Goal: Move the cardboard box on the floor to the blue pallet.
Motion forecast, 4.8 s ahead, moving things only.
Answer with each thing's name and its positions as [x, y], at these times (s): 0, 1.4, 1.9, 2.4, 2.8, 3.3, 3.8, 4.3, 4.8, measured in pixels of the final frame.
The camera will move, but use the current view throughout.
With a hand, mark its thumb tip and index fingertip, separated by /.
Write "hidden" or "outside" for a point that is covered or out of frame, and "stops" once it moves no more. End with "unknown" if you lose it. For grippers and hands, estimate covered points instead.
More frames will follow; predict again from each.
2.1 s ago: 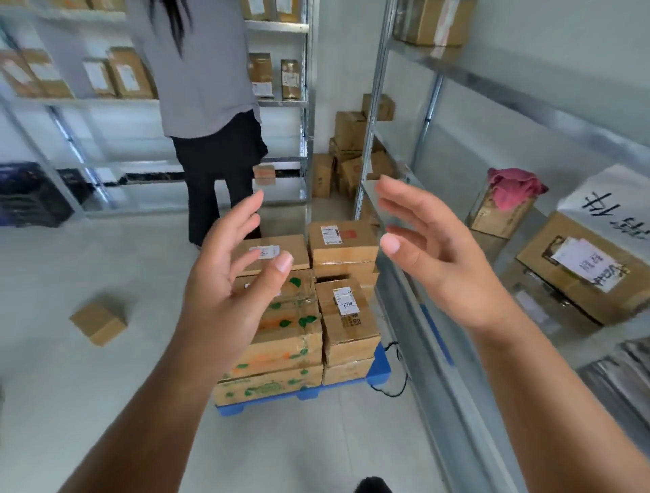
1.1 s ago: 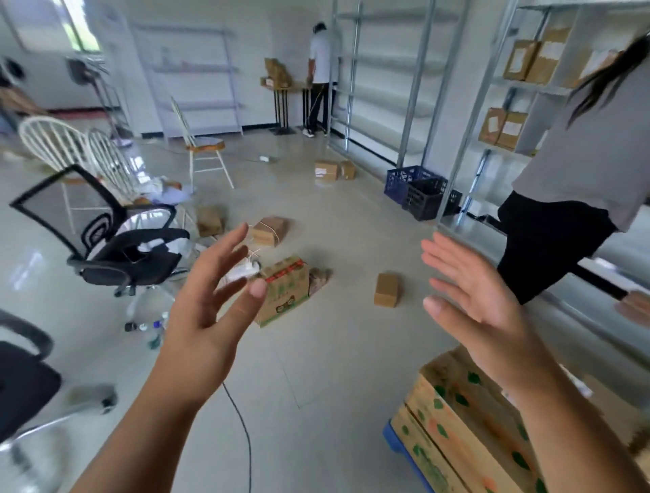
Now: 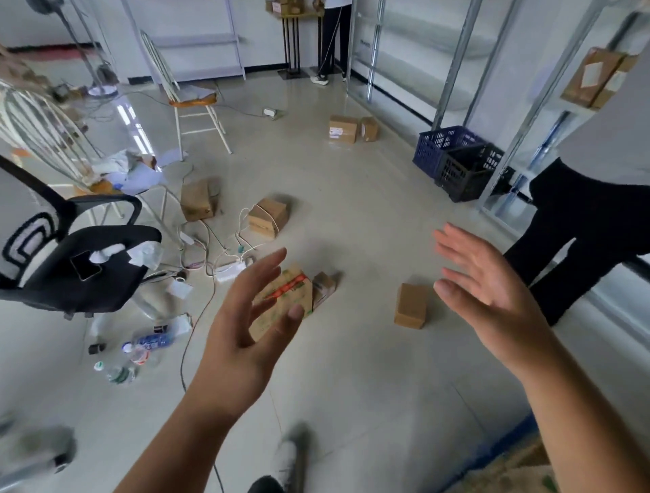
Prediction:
small brown box with handwritten white label: [411, 305] [411, 305] [420, 307] [491, 279] [574, 247] outside outside hidden hidden
left hand: [296, 306]/[285, 256] [419, 279]/[425, 272] [419, 298]/[426, 288] [486, 251]/[474, 258] [548, 225]/[585, 214] [619, 199]/outside [627, 384]/outside unknown
right hand: [433, 281]/[439, 229] [425, 297]/[435, 307] [424, 308]/[437, 321] [496, 296]/[505, 296] [573, 273]/[630, 258] [625, 227]/outside unknown

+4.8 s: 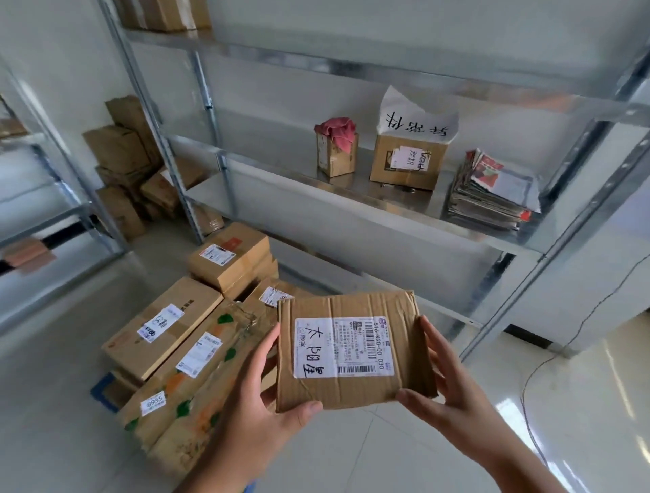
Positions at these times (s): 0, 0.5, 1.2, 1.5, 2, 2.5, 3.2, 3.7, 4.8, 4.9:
small brown box with handwritten white label: [353, 350] [319, 308] [281, 258] [269, 272] [269, 287] stops
left hand: [325, 417]/[285, 330] [309, 356]/[267, 308] [287, 279]/[247, 271] [277, 288]/[240, 284] [277, 301]/[242, 300] [273, 299]/[245, 298] [235, 294]/[208, 287] [193, 402]/[159, 413] [223, 445]/[189, 465] [223, 444]/[188, 464]
right hand: [400, 400]/[425, 319] [356, 324]/[356, 274] [303, 256]/[290, 235] [287, 268]/[274, 250] [284, 282]/[274, 265] [284, 280]/[274, 263] [265, 237]/[234, 230] [275, 292]/[255, 287] [285, 349]/[273, 335] [284, 350]/[272, 335]

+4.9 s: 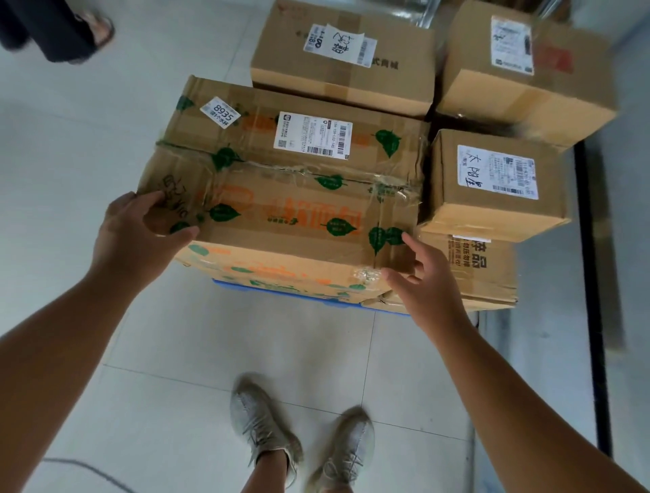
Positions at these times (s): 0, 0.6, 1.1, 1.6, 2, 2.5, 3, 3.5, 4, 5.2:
small brown box with handwritten white label: [498, 183] [498, 183] [495, 184] [507, 181] [501, 165] stops
left hand: [197, 233]/[160, 195] [327, 217]/[313, 175] [454, 210]/[458, 157] [481, 173]/[470, 130] unknown
right hand: [383, 269]/[403, 233] [495, 249]/[521, 221] [529, 214]/[560, 188] [581, 204]/[613, 171] unknown

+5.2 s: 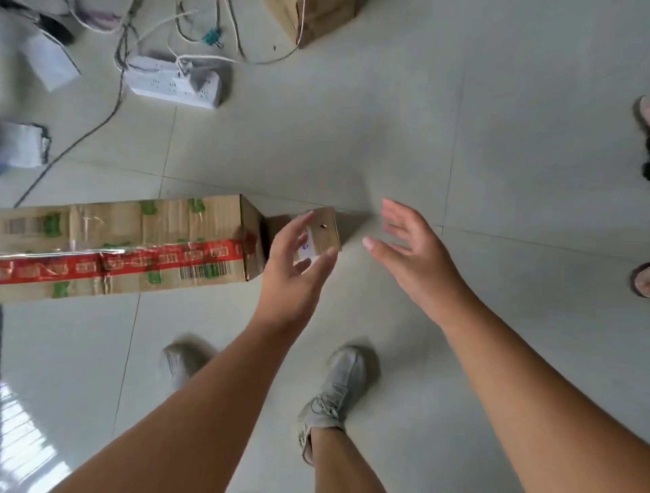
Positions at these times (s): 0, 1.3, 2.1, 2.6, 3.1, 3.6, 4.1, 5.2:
small brown box with white-and-blue tape and label: [310, 234] [403, 258] hidden hidden hidden hidden hidden hidden
left hand: [334, 246]/[314, 213] [388, 250]/[376, 236] unknown
right hand: [362, 240]/[380, 198] [442, 277]/[450, 263] unknown

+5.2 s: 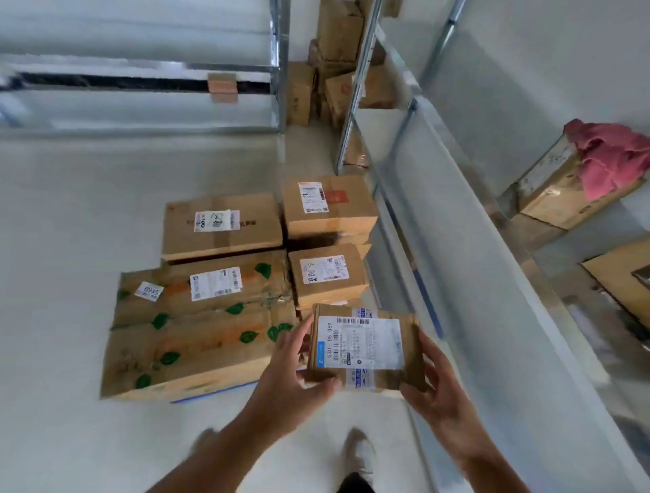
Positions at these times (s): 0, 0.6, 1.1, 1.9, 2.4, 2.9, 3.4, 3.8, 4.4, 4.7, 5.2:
small brown box with white-and-blue tape and label: [365, 349] [344, 318] [334, 320] [340, 321] [340, 320] [338, 320] [340, 321] [336, 321] [336, 322] [339, 327] [339, 327]
left hand: [339, 384]/[315, 316] [334, 338]/[313, 303] [320, 340]/[296, 308] [324, 341]/[301, 311] [325, 330]/[293, 294] [324, 324]/[297, 288] [333, 346]/[304, 300] [327, 349]/[304, 307] [326, 331]/[300, 289] [319, 322]/[295, 288] [310, 307]/[269, 253]
right hand: [399, 392]/[414, 336] [370, 335]/[370, 302] [358, 335]/[358, 304] [363, 332]/[363, 303] [354, 303]/[363, 275] [350, 307]/[357, 272] [356, 320]/[365, 288] [354, 322]/[366, 291] [351, 311]/[358, 282] [364, 299]/[379, 274] [379, 308]/[389, 247]

